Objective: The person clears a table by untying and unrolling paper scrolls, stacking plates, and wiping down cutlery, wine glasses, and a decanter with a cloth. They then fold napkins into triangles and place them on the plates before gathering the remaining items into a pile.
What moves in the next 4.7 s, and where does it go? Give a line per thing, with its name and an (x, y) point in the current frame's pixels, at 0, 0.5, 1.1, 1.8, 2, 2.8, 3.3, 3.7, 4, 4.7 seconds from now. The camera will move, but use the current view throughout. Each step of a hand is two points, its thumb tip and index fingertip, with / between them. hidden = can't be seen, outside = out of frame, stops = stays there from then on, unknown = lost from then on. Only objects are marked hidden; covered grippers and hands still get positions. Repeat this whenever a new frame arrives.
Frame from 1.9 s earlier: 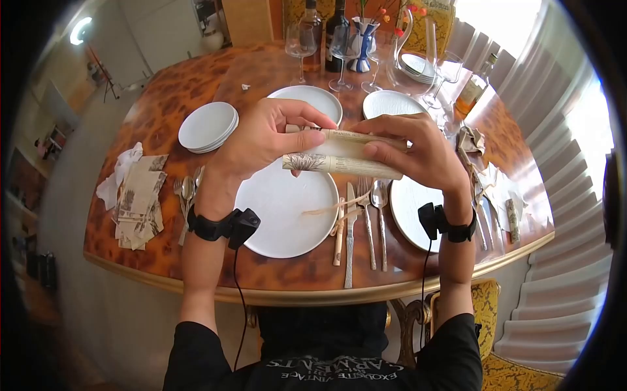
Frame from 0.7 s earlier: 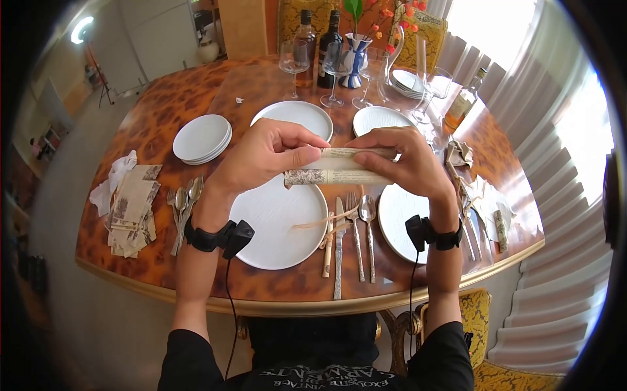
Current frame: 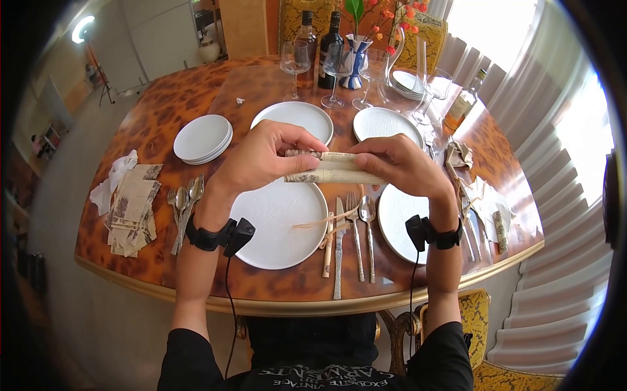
printed paper scroll: (334, 168) (333, 168) (332, 156) (333, 148) (331, 146) (331, 133) (326, 144) (361, 230) (374, 240) (362, 222)
left hand: (319, 160)/(324, 150) (317, 164)/(323, 153) (318, 151)/(324, 141) (319, 149)/(324, 142) (317, 149)/(324, 136) (317, 134)/(324, 125) (334, 141)/(341, 145) (364, 239)/(368, 238) (376, 251)/(371, 246) (367, 229)/(365, 232)
right hand: (357, 162)/(354, 157) (355, 162)/(354, 159) (356, 153)/(352, 149) (359, 147)/(355, 141) (358, 149)/(355, 153) (352, 151)/(353, 156) (322, 180)/(329, 165) (350, 259)/(355, 247) (362, 262)/(364, 248) (388, 244)/(392, 217)

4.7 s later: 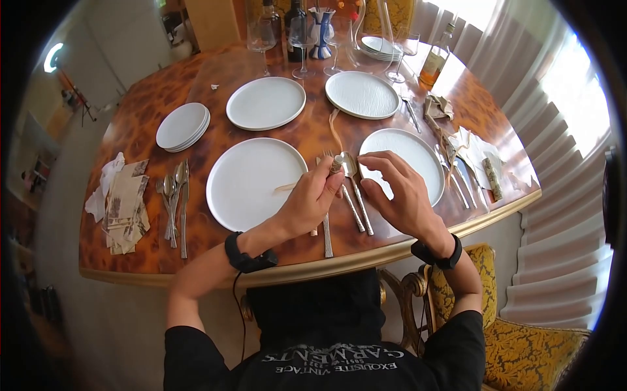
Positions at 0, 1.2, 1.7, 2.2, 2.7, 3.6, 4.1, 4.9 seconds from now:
printed paper scroll: (336, 168) (344, 185) (344, 188) (346, 189) (343, 194) (309, 139) (283, 155) (284, 174)
left hand: (341, 173)/(342, 179) (350, 191)/(358, 169) (346, 196)/(353, 182) (351, 199)/(356, 184) (348, 198)/(352, 192) (308, 127)/(321, 135) (265, 154)/(273, 148) (271, 179)/(277, 168)
right hand: (365, 186)/(364, 157) (353, 203)/(342, 165) (355, 198)/(341, 170) (361, 200)/(349, 167) (360, 205)/(344, 177) (332, 175)/(339, 132) (313, 153)/(314, 171) (307, 170)/(303, 177)

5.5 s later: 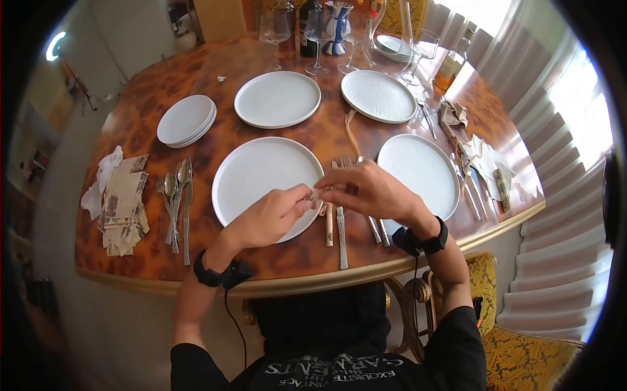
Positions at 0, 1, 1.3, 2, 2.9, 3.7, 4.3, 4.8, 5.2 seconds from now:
printed paper scroll: (318, 195) (258, 142) (284, 149) (298, 162) (312, 187) (334, 216) (314, 186) (334, 235) (319, 197)
tan raffia ribbon: (348, 128) (364, 83) (280, 134) (300, 165) (309, 177) (323, 203) (312, 185) (332, 221) (312, 192)
left hand: (308, 203)/(307, 206) (260, 145)/(274, 146) (283, 161)/(293, 165) (292, 166)/(313, 168) (308, 189)/(302, 197) (325, 211)/(322, 227) (300, 182)/(310, 203) (330, 226)/(328, 242) (312, 192)/(318, 208)
right hand: (330, 199)/(323, 184) (364, 94)/(363, 102) (297, 160)/(302, 155) (310, 177)/(314, 173) (305, 160)/(318, 163) (338, 203)/(340, 206) (324, 205)/(333, 205) (343, 211)/(360, 226) (331, 219)/(336, 214)

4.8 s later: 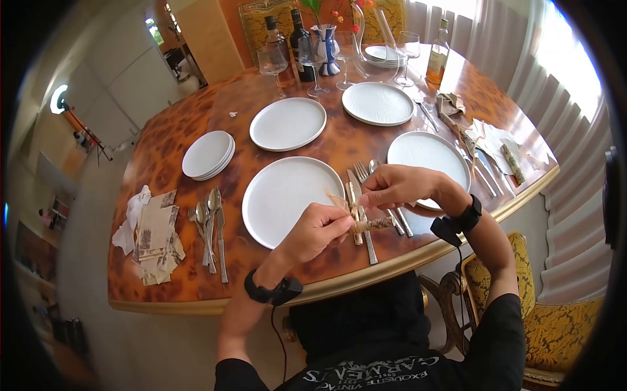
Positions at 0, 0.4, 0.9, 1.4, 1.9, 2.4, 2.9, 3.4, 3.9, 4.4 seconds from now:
printed paper scroll: (357, 227) (338, 198) (350, 207) (361, 221) (357, 220) (345, 218) (332, 206) (322, 197) stops
tan raffia ribbon: (354, 217) (332, 194) (344, 202) (358, 211) (346, 206) (334, 200) (322, 195) (314, 183) (308, 180) (306, 178)
left hand: (351, 218)/(353, 235) (332, 194)/(339, 208) (337, 198)/(352, 200) (356, 218)/(360, 218) (354, 218)/(353, 224) (350, 220)/(351, 215) (331, 198)/(328, 196) (318, 184)/(316, 187) (314, 181)/(316, 188) (309, 182)/(314, 189)
right hand: (360, 203)/(378, 214) (350, 210)/(355, 206) (360, 203)/(362, 211) (364, 190)/(367, 199) (359, 213)/(358, 206) (345, 208)/(349, 204) (327, 187)/(333, 185) (324, 188)/(330, 181) (323, 192)/(318, 180) (322, 197)/(319, 184)

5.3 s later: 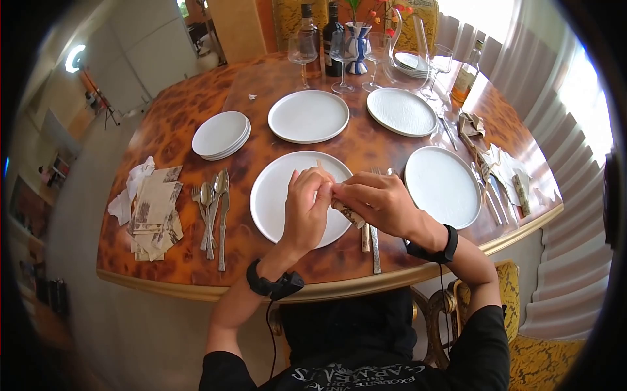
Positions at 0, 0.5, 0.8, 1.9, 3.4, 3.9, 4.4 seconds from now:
printed paper scroll: (337, 203) (335, 206) (335, 208) (357, 204) (350, 180) (350, 178) (355, 182)
tan raffia ribbon: (326, 180) (323, 175) (326, 177) (358, 199) (348, 185) stops
left hand: (328, 181)/(330, 191) (326, 181)/(330, 190) (327, 181)/(336, 189) (356, 200)/(350, 200) (347, 192)/(345, 180) (346, 193)/(345, 184) (353, 195)/(348, 193)
right hand: (346, 200)/(338, 190) (341, 201)/(336, 185) (345, 208)/(338, 190) (368, 201)/(374, 202) (360, 187)/(358, 196) (360, 184)/(355, 195) (362, 189)/(358, 197)

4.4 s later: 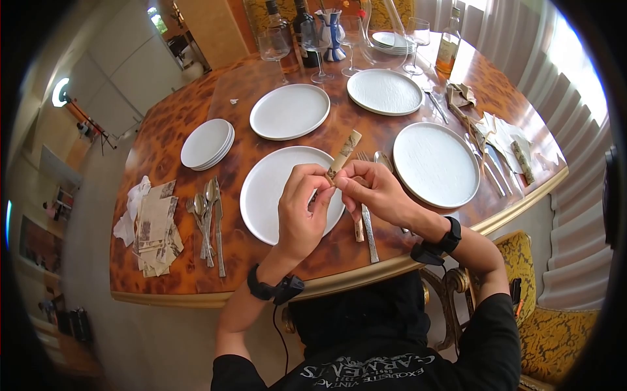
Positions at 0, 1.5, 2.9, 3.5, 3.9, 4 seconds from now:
printed paper scroll: (333, 172) (380, 158) (473, 177) (493, 165) (483, 169) (483, 169)
tan raffia ribbon: (331, 177) (380, 158) (475, 180) (494, 161) (484, 164) (484, 164)
left hand: (332, 187)/(326, 186) (309, 169)/(314, 161) (357, 172)/(353, 188) (245, 158)/(256, 178) (253, 159)/(260, 179) (257, 159)/(262, 174)
right hand: (340, 178)/(339, 188) (390, 141)/(385, 150) (478, 172)/(464, 180) (497, 164)/(501, 171) stops

